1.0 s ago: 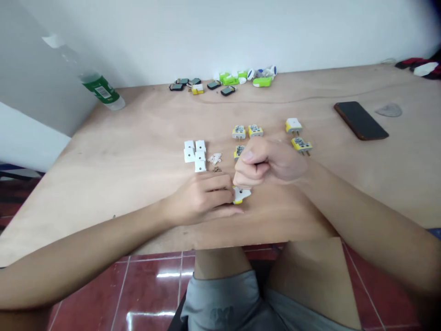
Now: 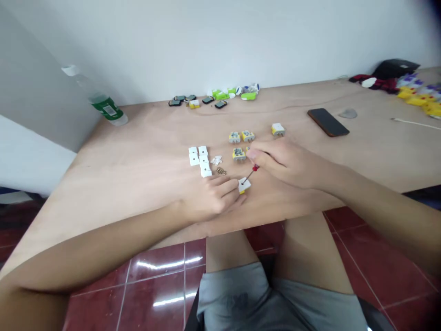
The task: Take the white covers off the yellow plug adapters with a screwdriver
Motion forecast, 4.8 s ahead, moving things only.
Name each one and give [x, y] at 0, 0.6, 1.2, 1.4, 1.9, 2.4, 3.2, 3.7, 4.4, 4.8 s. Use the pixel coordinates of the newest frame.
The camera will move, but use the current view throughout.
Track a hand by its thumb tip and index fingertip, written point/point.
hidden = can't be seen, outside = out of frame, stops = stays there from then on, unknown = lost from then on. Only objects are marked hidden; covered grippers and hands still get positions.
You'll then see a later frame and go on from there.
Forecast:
small screwdriver with purple and red handle: [255, 168] [257, 172] [248, 179] [249, 180] [255, 172] [256, 184] stops
yellow plug adapter: [244, 189] [243, 190] [244, 188] [244, 189] [249, 197] stops
white adapter cover: [244, 185] [244, 185] [245, 183] [244, 184] [249, 192] stops
left hand: [246, 195]/[238, 194] [248, 197]/[238, 195] [245, 194]/[241, 195] [244, 194]/[241, 196] [249, 205]/[244, 201] stops
right hand: [246, 153]/[258, 168] [252, 162]/[253, 166] [247, 179]/[255, 184] [245, 177]/[265, 183] [250, 167]/[253, 174] [245, 177]/[260, 185] [251, 173]/[258, 180] [257, 183]/[256, 190] [249, 179]/[248, 181] [246, 185]/[249, 189]

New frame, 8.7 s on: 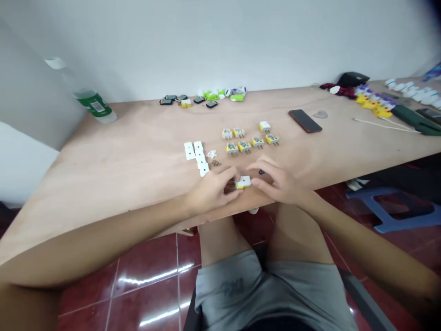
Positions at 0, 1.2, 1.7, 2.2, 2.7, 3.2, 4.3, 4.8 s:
small screwdriver with purple and red handle: [262, 172] [252, 167] [250, 167] [251, 167] [253, 164] hidden hidden hidden
yellow plug adapter: [242, 185] [243, 185] [242, 185] [243, 185] [243, 186] [243, 185] [248, 197] [248, 198]
white adapter cover: [244, 180] [245, 180] [245, 180] [245, 180] [245, 181] [245, 180] [186, 156] [190, 161]
left hand: [242, 189]/[238, 184] [242, 189]/[240, 187] [242, 190]/[240, 187] [242, 190]/[241, 187] [242, 190]/[241, 188] [244, 189]/[247, 184] [248, 205]/[241, 202] [249, 207]/[241, 202]
right hand: [252, 181]/[247, 174] [250, 151]/[240, 156] [253, 162]/[243, 154] [253, 161]/[239, 151] [260, 158]/[244, 150] [244, 190]/[239, 179] [194, 156]/[183, 156] [194, 159]/[183, 162]

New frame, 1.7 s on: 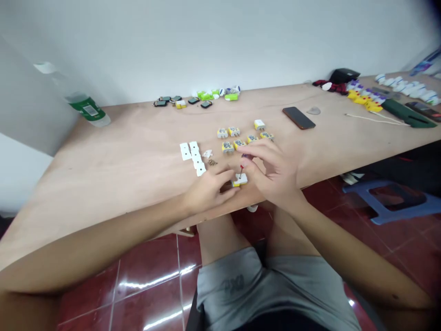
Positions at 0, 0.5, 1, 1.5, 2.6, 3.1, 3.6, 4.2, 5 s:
small screwdriver with purple and red handle: [243, 165] [245, 164] [247, 162] hidden hidden hidden [206, 122] [230, 148] [228, 151]
yellow plug adapter: [238, 183] [239, 183] [239, 184] [238, 183] [244, 194] [245, 195] [240, 186] [230, 172] [228, 171]
white adapter cover: [240, 178] [241, 178] [241, 179] [241, 178] [182, 156] [186, 162] stops
left hand: [238, 188]/[236, 185] [238, 187]/[237, 185] [239, 188]/[237, 186] [240, 186]/[242, 181] [244, 202]/[238, 199] [245, 204]/[238, 200] [240, 195]/[241, 190] [232, 178]/[231, 179] [232, 179]/[229, 179]
right hand: [246, 159]/[236, 152] [246, 158]/[232, 150] [253, 155]/[237, 148] [240, 187]/[235, 177] [190, 157]/[179, 157] [190, 160]/[179, 163] [186, 99]/[176, 88] [229, 90]/[242, 125] [220, 101]/[240, 128]

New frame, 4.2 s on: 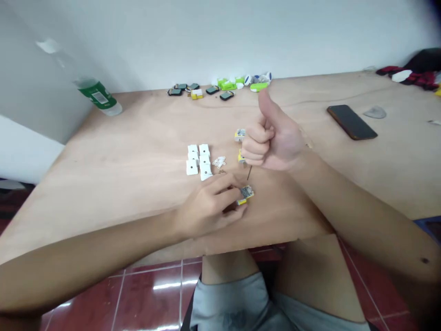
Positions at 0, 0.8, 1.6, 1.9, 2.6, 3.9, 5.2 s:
small screwdriver with purple and red handle: [251, 167] [248, 173] [246, 155] [249, 168] [250, 172] [246, 180] [242, 167]
right hand: [263, 80]/[273, 134] [245, 99]/[269, 138] [247, 109]/[250, 141] [257, 100]/[266, 142] [261, 120]/[265, 147] [247, 171]/[232, 184] [235, 169]/[224, 160]

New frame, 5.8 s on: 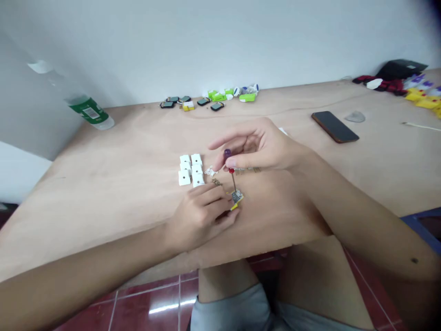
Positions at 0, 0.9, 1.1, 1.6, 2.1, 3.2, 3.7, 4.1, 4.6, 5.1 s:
small screwdriver with purple and red handle: [231, 169] [228, 170] [229, 171] [227, 170] [228, 169] [259, 174] [256, 178] [250, 185] [249, 190] hidden
right hand: [227, 170]/[209, 155] [225, 170]/[207, 157] [229, 174]/[210, 159] [226, 173]/[210, 157] [225, 171]/[211, 157] [267, 143]/[256, 133] [276, 149]/[260, 161] [267, 157]/[255, 169] [261, 163]/[247, 176] [215, 182]/[255, 207]

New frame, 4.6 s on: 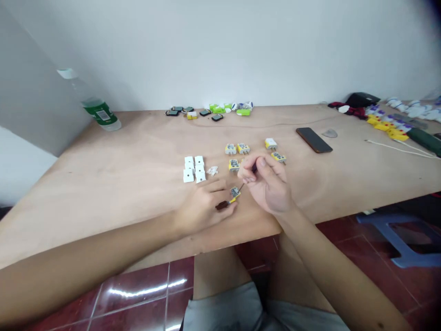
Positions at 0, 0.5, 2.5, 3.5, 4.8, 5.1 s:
right hand: [257, 158]/[246, 168] [225, 168]/[252, 193] [253, 177]/[249, 187] [242, 182]/[233, 183] [249, 179]/[242, 182] [256, 178]/[244, 180]

